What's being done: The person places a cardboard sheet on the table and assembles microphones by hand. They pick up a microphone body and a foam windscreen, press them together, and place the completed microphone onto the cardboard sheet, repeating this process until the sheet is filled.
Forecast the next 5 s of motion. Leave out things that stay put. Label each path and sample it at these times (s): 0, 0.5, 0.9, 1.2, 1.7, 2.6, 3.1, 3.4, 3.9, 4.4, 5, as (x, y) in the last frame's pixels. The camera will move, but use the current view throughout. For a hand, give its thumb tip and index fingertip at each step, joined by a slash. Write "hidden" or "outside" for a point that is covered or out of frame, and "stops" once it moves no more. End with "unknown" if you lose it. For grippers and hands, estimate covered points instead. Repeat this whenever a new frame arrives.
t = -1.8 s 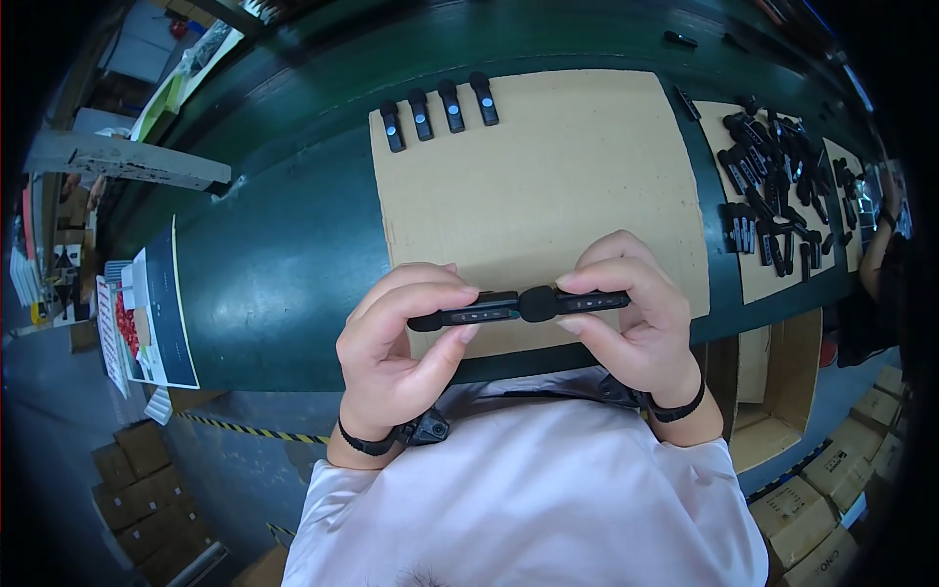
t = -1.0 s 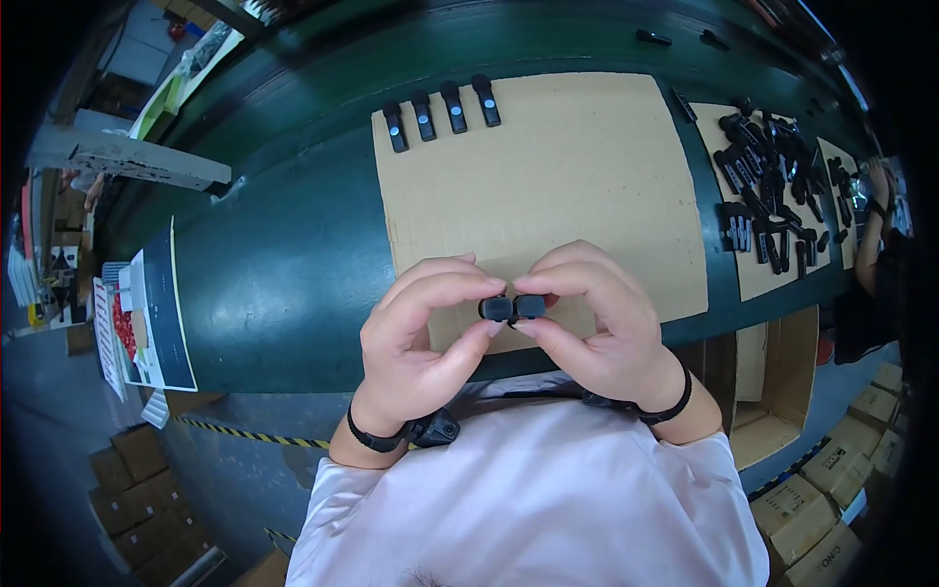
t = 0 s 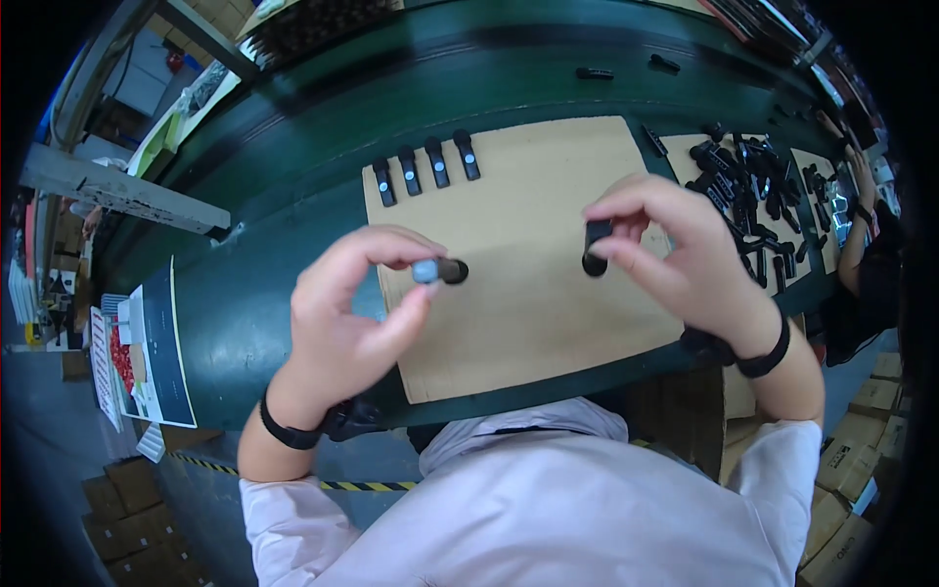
black microphone with foam tip: (439, 271) (506, 139) (508, 160) (508, 169) (509, 175) (501, 150) stops
black microphone with foam tip: (596, 247) (532, 137) (533, 168) (535, 166) (536, 169) (527, 151) stops
black microphone with foam tip: (594, 73) (594, 73) (594, 73) (594, 73) (594, 73) (594, 73) (594, 73) (594, 73) (455, 88) (448, 79) (554, 134)
black microphone with foam tip: (665, 63) (665, 63) (665, 63) (665, 63) (665, 63) (665, 63) (665, 63) (665, 63) (560, 56) (584, 31) (650, 128)
left hand: (424, 285)/(423, 254) (495, 154)/(492, 145) (501, 211)/(500, 205) (495, 210)/(497, 191) (505, 205)/(511, 148) (500, 182)/(502, 124) (501, 187)/(497, 125) (465, 131)/(447, 88) (431, 102)/(428, 87) (424, 93)/(419, 88) (502, 163)/(509, 136)
right hand: (606, 255)/(595, 220) (551, 149)/(546, 133) (557, 196)/(551, 183) (564, 182)/(556, 165) (553, 192)/(530, 149) (544, 173)/(517, 135) (545, 176)/(518, 138) (579, 128)/(560, 91) (574, 71)/(565, 52) (589, 50)/(584, 49) (596, 182)/(579, 140)

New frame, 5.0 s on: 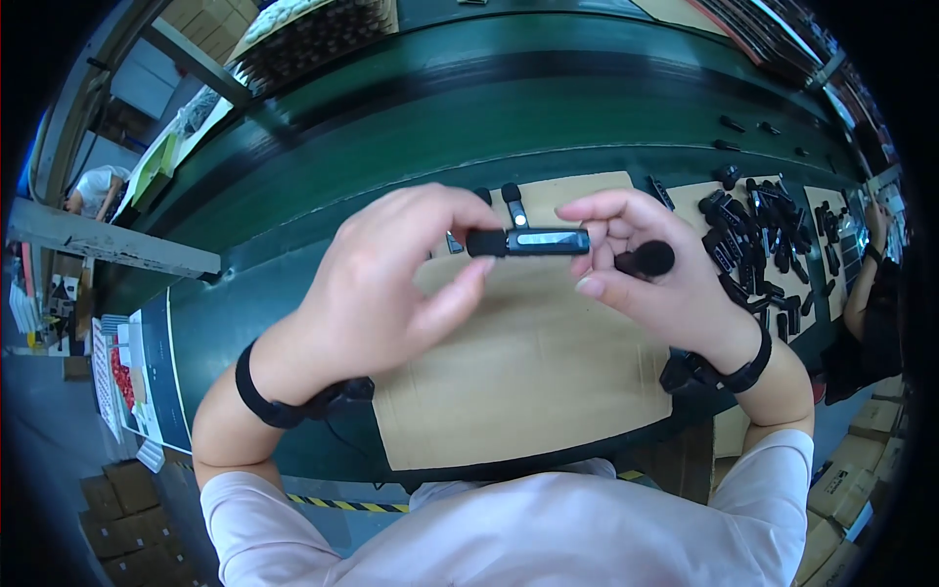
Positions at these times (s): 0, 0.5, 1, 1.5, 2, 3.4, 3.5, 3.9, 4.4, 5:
black microphone with foam tip: (528, 242) (537, 303) (532, 303) (526, 300) (519, 300) (557, 213) (553, 209) stops
black microphone with foam tip: (643, 261) (661, 322) (651, 320) (641, 312) (634, 319) (577, 175) (572, 171) (571, 166) (532, 281) (523, 308)
left hand: (473, 259)/(481, 229) (500, 324)/(510, 278) (499, 320)/(515, 283) (492, 318)/(511, 280) (500, 322)/(513, 279) (489, 331)/(497, 311) (484, 332)/(494, 312) (479, 325)/(485, 303) (500, 320)/(481, 273) (486, 340)/(489, 300)
right hand: (581, 275)/(565, 226) (577, 320)/(570, 274) (571, 323)/(564, 277) (566, 319)/(557, 274) (562, 317)/(558, 278) (553, 198)/(551, 182) (549, 193)/(549, 179) (550, 186)/(548, 168) (537, 303)/(514, 258) (547, 331)/(538, 297)

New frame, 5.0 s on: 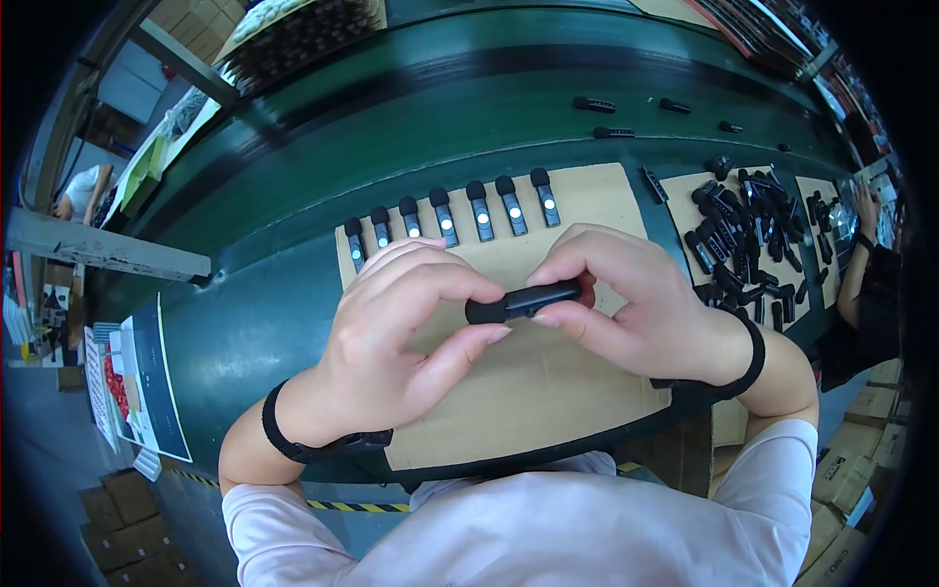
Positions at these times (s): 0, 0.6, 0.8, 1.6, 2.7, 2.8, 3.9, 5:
black microphone with foam tip: (524, 301) (518, 311) (516, 310) (521, 318) (578, 197) stops
black microphone with foam tip: (675, 106) (675, 106) (675, 106) (675, 106) (675, 106) (675, 106) (556, 105) (703, 194)
left hand: (488, 335)/(491, 294) (485, 330)/(501, 295) (483, 329)/(501, 292) (496, 335)/(506, 303) (460, 346)/(476, 329) (458, 346)/(473, 328) (306, 284)/(307, 264) (280, 226)/(280, 223)
right hand: (549, 324)/(540, 289) (547, 326)/(531, 285) (545, 321)/(529, 283) (540, 329)/(517, 293) (569, 175)/(573, 170) (568, 174)/(574, 170) (570, 114)/(571, 102) (680, 172)/(682, 154)

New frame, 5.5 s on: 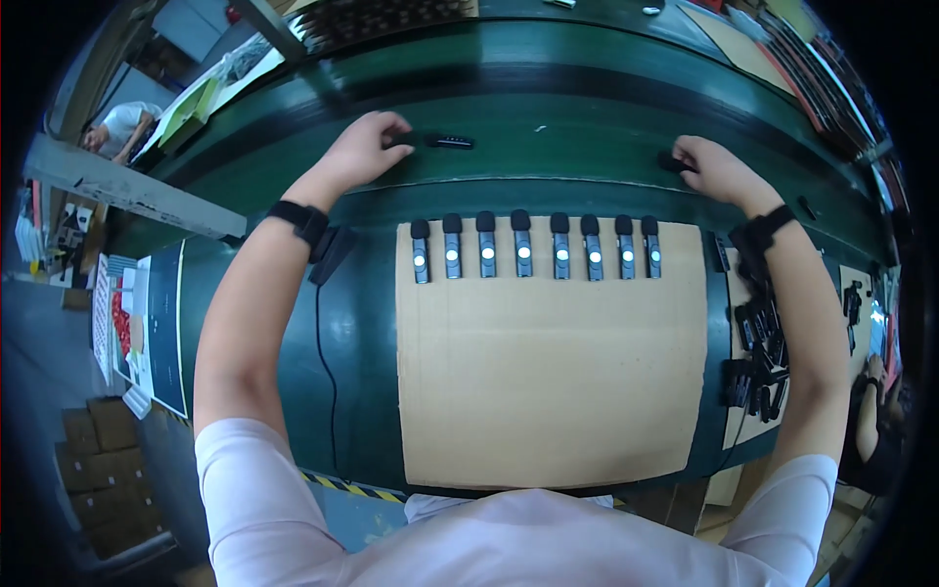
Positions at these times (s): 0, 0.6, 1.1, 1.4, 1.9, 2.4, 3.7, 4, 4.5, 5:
black microphone with foam tip: (449, 142) (398, 152) (491, 441) (525, 454) (515, 459) (496, 464) (485, 442) (473, 461) (474, 475) (494, 456)
black microphone with foam tip: (675, 163) (791, 404) (590, 549) (548, 548) (555, 541) (559, 543) (563, 523) (567, 537) (564, 537) (584, 549)
left hand: (405, 147)/(403, 135) (373, 167)/(372, 168) (455, 474)/(452, 459) (492, 489)/(497, 469) (495, 498)/(493, 471) (488, 495)/(486, 473) (488, 471)/(490, 448) (478, 474)/(477, 455) (485, 493)/(482, 479) (485, 473)/(495, 455)
right hand: (688, 176)/(682, 159) (794, 408)/(796, 364) (549, 491)/(550, 452) (517, 496)/(516, 471) (517, 491)/(521, 474) (511, 493)/(520, 475) (519, 473)/(515, 457) (516, 479)/(515, 460) (499, 504)/(506, 489) (512, 489)/(524, 471)

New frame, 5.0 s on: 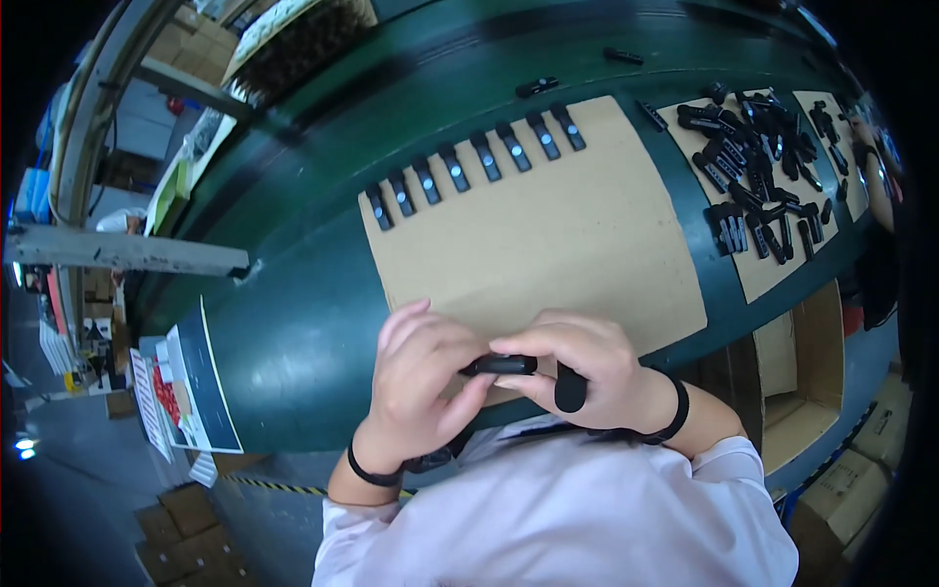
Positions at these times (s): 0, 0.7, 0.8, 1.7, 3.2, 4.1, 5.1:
black microphone with foam tip: (499, 365) (538, 417) (541, 407) (595, 124) stops
black microphone with foam tip: (569, 387) (582, 334) (587, 326) (595, 87) (690, 212) (732, 172) hidden
black microphone with foam tip: (537, 87) (537, 87) (537, 87) (537, 87) (537, 87) (537, 87) (314, 171)
black microphone with foam tip: (624, 57) (624, 57) (624, 57) (624, 57) (624, 57) (624, 57) (438, 106)
left hand: (485, 374)/(482, 348) (516, 395)/(547, 395) (520, 391)/(551, 394) (342, 308)/(341, 287) (316, 187)/(317, 183) (312, 196)/(313, 193) (341, 164)/(335, 160)
right hand: (509, 377)/(500, 342) (532, 369)/(512, 369) (538, 372)/(518, 366) (579, 106)/(583, 103) (704, 217)/(691, 195) (738, 190)/(736, 164) (456, 113)/(446, 93)

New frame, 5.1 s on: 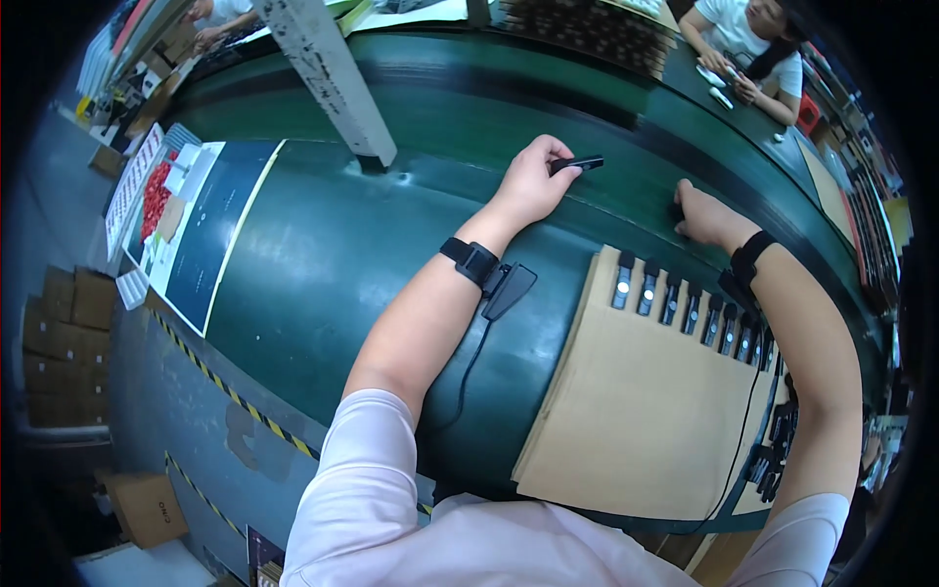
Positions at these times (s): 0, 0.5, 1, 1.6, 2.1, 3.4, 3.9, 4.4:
black microphone with foam tip: (575, 164) (657, 179) (719, 450) (700, 468) (698, 463) (619, 357) (614, 336) (665, 351)
black microphone with foam tip: (678, 213) (768, 273) (722, 455) (680, 478) (681, 474) (665, 464) (659, 465) (645, 459)
left hand: (576, 172)/(570, 162) (650, 194)/(645, 165) (669, 441)/(694, 420) (648, 465)/(673, 437) (650, 463)/(677, 442) (560, 371)/(589, 355) (566, 358)/(593, 336) (637, 460)/(677, 431)
right hand: (679, 227)/(682, 203) (775, 272)/(759, 244) (721, 472)/(723, 433) (660, 471)/(688, 451) (658, 472)/(689, 450) (667, 482)/(689, 465) (661, 481)/(679, 466) (659, 473)/(674, 450)

